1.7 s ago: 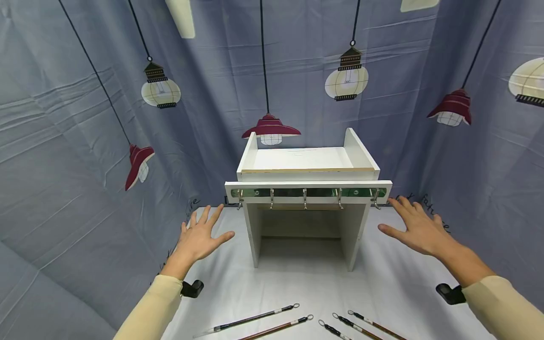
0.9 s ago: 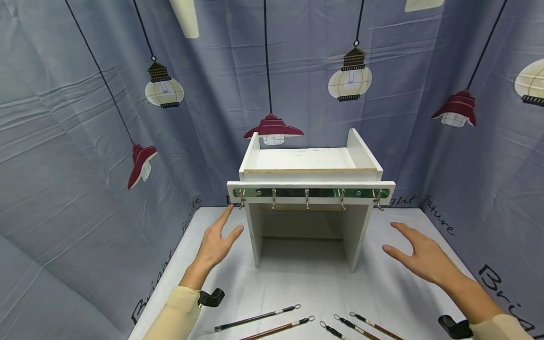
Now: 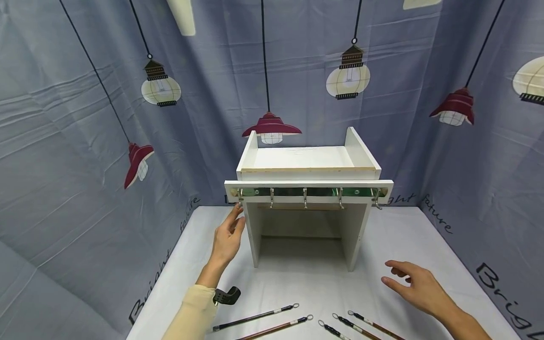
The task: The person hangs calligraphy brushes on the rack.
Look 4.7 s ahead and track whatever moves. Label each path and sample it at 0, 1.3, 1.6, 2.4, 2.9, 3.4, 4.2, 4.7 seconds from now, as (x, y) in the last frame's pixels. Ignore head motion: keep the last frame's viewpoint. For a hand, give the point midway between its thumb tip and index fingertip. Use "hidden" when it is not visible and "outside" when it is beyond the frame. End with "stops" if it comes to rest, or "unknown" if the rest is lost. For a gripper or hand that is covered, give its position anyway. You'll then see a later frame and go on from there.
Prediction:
brown calligraphy brush with hanging loop: (387, 331) (387, 331) (370, 319) (369, 311) (378, 283) (375, 253) (387, 260) (388, 256)
right hand: (390, 273) (379, 323) (378, 326) (377, 317) (379, 285) (379, 256) (384, 238) (390, 233)

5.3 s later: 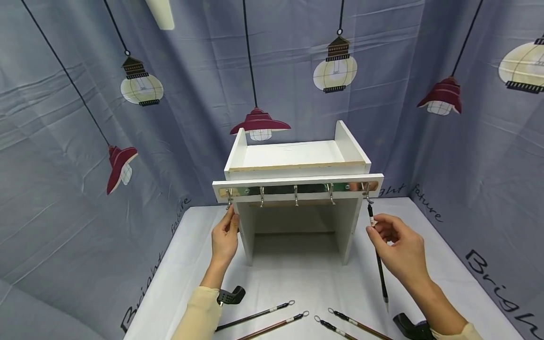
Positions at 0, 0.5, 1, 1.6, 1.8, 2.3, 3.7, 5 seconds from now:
brown calligraphy brush with hanging loop: (378, 256) (382, 256) (362, 243) (358, 235) stops
right hand: (379, 225) (381, 224) (371, 221) (365, 222) (368, 227) (374, 244) (365, 309) (355, 322)

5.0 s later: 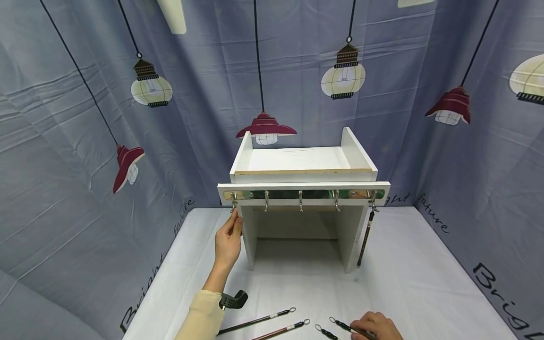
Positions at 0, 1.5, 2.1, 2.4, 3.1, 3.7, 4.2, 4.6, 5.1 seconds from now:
brown calligraphy brush with hanging loop: (363, 333) (368, 300) (361, 272) (353, 263) (351, 267) (347, 267) (344, 262) stops
right hand: (357, 332) (360, 294) (357, 267) (353, 258) (347, 245) (345, 238) (347, 237) stops

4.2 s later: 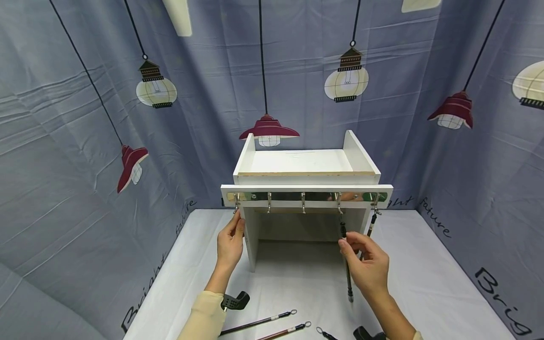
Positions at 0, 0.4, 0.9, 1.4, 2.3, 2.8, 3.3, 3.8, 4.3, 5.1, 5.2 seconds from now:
brown calligraphy brush with hanging loop: (347, 264) (347, 263) (346, 262) (341, 259) (336, 253) (333, 248) stops
right hand: (350, 240) (351, 239) (350, 237) (346, 233) (343, 233) (340, 235) (344, 241) (351, 259) (370, 281) (359, 313) (357, 316)

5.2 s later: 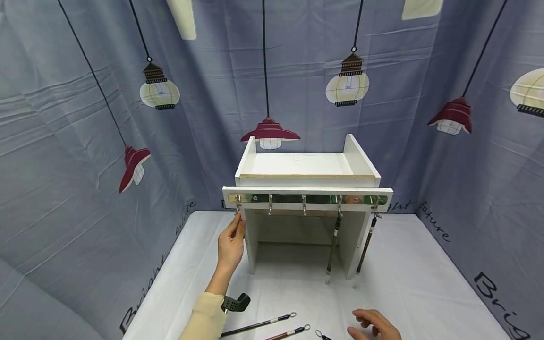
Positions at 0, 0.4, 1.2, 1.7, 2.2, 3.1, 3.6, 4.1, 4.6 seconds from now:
brown calligraphy brush with hanging loop: (326, 338) (326, 338) (326, 338) (328, 338) (331, 338) (348, 327) (345, 313) (337, 296) (330, 285)
right hand: (357, 318) (351, 331) outside outside outside (342, 326) (340, 311) (333, 294) (328, 282)

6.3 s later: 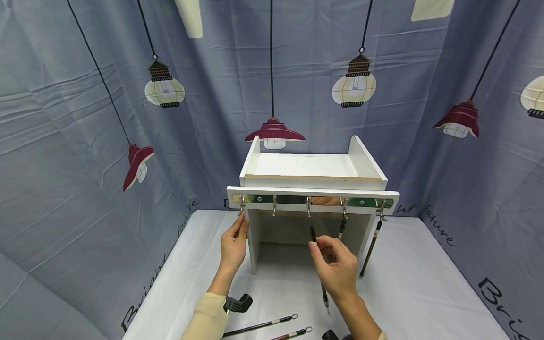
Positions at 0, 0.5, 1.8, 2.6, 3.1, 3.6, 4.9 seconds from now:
brown calligraphy brush with hanging loop: (320, 268) (317, 268) (310, 261) (308, 256) (304, 250) stops
right hand: (321, 244) (319, 241) (314, 237) (314, 236) (315, 237) (318, 242) (346, 245)

